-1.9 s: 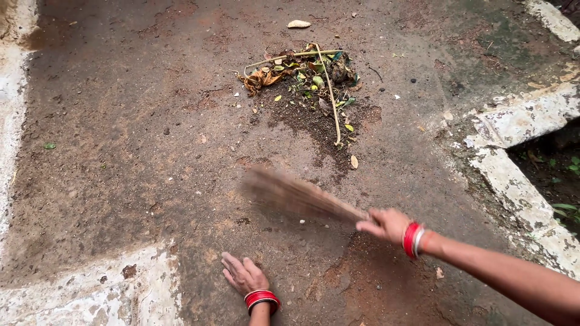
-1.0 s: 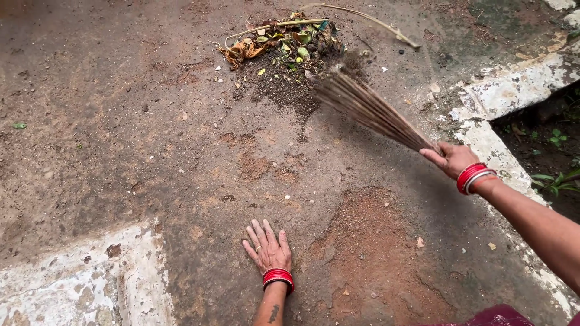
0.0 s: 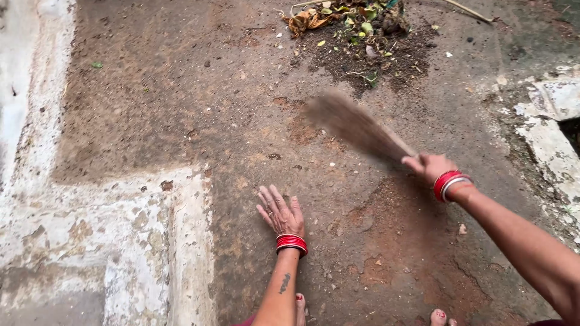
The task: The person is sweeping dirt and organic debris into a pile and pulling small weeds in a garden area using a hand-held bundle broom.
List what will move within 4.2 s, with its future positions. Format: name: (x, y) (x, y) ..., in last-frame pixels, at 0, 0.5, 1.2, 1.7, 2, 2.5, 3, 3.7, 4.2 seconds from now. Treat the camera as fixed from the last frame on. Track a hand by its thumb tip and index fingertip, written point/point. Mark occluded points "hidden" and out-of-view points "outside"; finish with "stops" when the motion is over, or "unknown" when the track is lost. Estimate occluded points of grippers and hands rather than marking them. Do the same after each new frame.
bundle stick broom: (367, 133) (357, 106) (242, 136) (211, 117) (173, 139) (312, 109) (365, 136) (445, 134) (406, 93)
left hand: (292, 197)/(267, 186) (303, 212)/(286, 196) (303, 210)/(285, 192) (304, 209)/(283, 192) (304, 213)/(284, 195) (306, 210)/(288, 192) (304, 212)/(287, 194) (335, 192)/(318, 170) (346, 188)/(334, 167)
right hand: (401, 166)/(416, 169) (362, 151)/(376, 156) (281, 171)/(288, 173) (240, 157)/(249, 158) (208, 160)/(219, 159) (331, 151)/(338, 151) (362, 156)/(340, 167) (429, 151)/(406, 160) (405, 115)/(391, 127)

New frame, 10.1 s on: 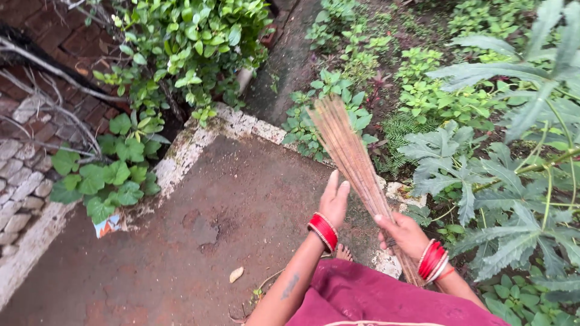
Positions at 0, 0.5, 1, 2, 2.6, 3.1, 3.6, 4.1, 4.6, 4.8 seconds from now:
bundle stick broom: (361, 177) (366, 123) (344, 90) (334, 35) (338, 37) (331, 46) (331, 76) (332, 106) (328, 117) (329, 117)
left hand: (345, 182)/(334, 169) (337, 132)/(326, 121) (313, 84)/(312, 77) (305, 31)/(304, 24) (305, 24)/(308, 15) (305, 39)/(311, 31) (320, 59)/(330, 51) (323, 90)/(334, 80) (319, 99)/(329, 87) (318, 98)/(328, 85)
right hand: (376, 219)/(375, 226) (381, 155)/(384, 163) (353, 116)/(357, 127) (338, 61)/(343, 71) (333, 68)/(335, 78) (317, 77)/(321, 91) (312, 102)/(314, 116) (308, 134)/(313, 147) (306, 149)/(310, 161) (306, 151)/(310, 164)

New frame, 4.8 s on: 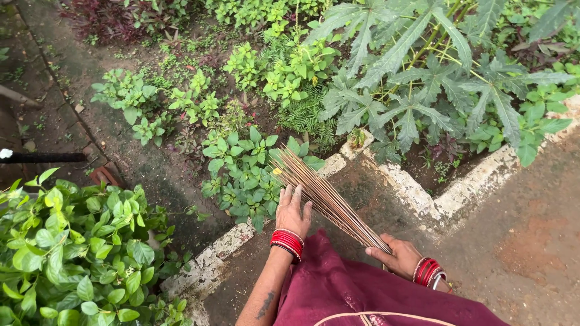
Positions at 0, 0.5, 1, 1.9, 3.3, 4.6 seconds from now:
bundle stick broom: (330, 201) (337, 193) (339, 194) (294, 170) (254, 146) (251, 147)
left hand: (309, 203)/(297, 185) (298, 201)/(284, 184) (288, 207)/(272, 191) (237, 194)/(221, 179) (209, 184)/(189, 174) (215, 185)/(196, 176)
right hand: (369, 250)/(376, 250) (376, 240)/(384, 236) (380, 242)/(396, 225) (331, 209)/(347, 195) (286, 178)/(292, 181) (284, 179)/(292, 181)

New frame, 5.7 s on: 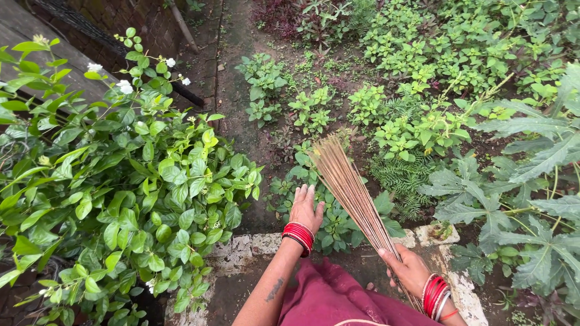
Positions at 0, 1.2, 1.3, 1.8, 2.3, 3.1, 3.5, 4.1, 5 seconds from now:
bundle stick broom: (359, 206) (406, 246) (414, 255) outside outside outside outside outside outside
left hand: (321, 204)/(309, 186) (372, 230)/(370, 207) (381, 238)/(380, 216) (426, 296)/(430, 270) outside/(478, 301) (477, 307)/(487, 284) (482, 302)/(491, 279) (488, 310)/(501, 291) outside
right hand: (381, 252)/(382, 254) (421, 310)/(430, 309) (428, 324)/(439, 322) outside outside outside outside outside outside

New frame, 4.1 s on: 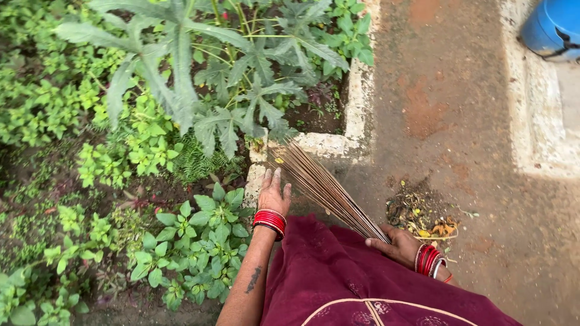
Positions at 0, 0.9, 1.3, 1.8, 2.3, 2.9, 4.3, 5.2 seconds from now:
bundle stick broom: (330, 193) (450, 107) (496, 51) outside outside outside outside outside
left hand: (288, 185)/(277, 168) (395, 93)/(389, 75) (433, 44)/(427, 26) outside outside outside outside outside
right hand: (369, 241)/(377, 225) (474, 144)/(478, 151) (513, 75)/(510, 86) outside/(518, 11) outside outside outside outside

